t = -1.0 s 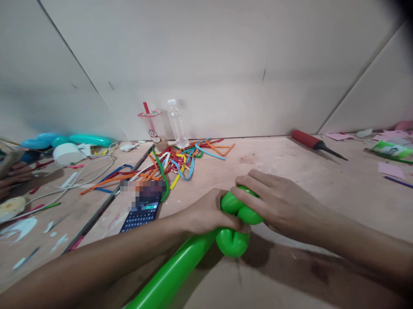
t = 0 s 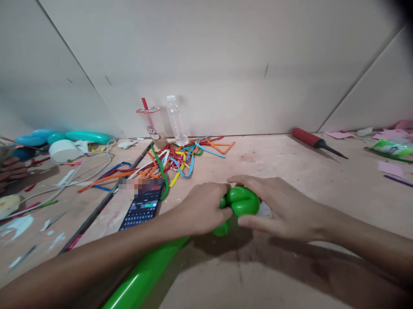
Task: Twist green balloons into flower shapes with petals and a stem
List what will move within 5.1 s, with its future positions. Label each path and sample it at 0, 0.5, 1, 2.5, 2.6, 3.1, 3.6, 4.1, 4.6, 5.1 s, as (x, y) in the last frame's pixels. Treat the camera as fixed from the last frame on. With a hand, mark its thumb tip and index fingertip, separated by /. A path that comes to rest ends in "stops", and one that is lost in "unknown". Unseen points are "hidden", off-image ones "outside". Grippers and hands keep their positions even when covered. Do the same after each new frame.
long green twisted balloon: (179, 242) (195, 240) (186, 238) (153, 284) (157, 273) (184, 235) (186, 237) (188, 239) (199, 245) (151, 286)
left hand: (229, 211)/(231, 203) (263, 237)/(262, 190) (258, 219)/(243, 195) (236, 218)/(247, 198) (236, 215)/(244, 199) (243, 209)/(236, 191) (245, 222)/(239, 194) (253, 216)/(238, 194) (252, 215)/(244, 186) (235, 211)/(243, 202)
right hand: (243, 218)/(230, 191) (254, 203)/(233, 194) (248, 213)/(242, 198) (252, 216)/(271, 236) (248, 213)/(257, 227) (240, 199)/(234, 184) (255, 205)/(236, 198) (245, 207)/(241, 190) (260, 200)/(245, 191) (246, 194)/(243, 203)

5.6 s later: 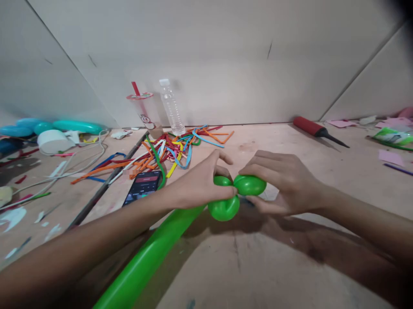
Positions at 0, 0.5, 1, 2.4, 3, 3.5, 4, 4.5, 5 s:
long green twisted balloon: (183, 219) (175, 230) (200, 221) (254, 192) (251, 177) (257, 172) stops
left hand: (237, 195)/(237, 172) (244, 190)/(242, 164) (222, 155)/(213, 153) (229, 174)/(218, 182) (235, 198)/(218, 179) (187, 191)/(192, 181) (129, 198)/(136, 185) (132, 199)/(139, 187) (129, 201)/(135, 187)
right hand: (248, 192)/(240, 183) (241, 174)/(231, 173) outside (231, 208)/(228, 190) (231, 203)/(223, 189) (237, 200)/(232, 189) (236, 198)/(234, 189) stops

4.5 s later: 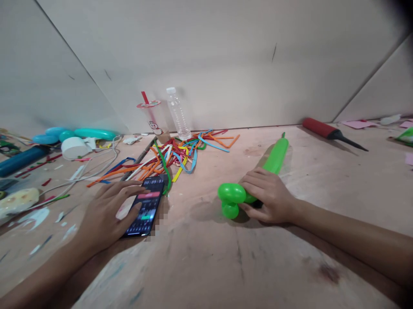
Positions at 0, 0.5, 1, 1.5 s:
left hand: (139, 203)/(146, 192) (135, 205)/(142, 192) (142, 206)/(144, 187) (135, 215)/(144, 181)

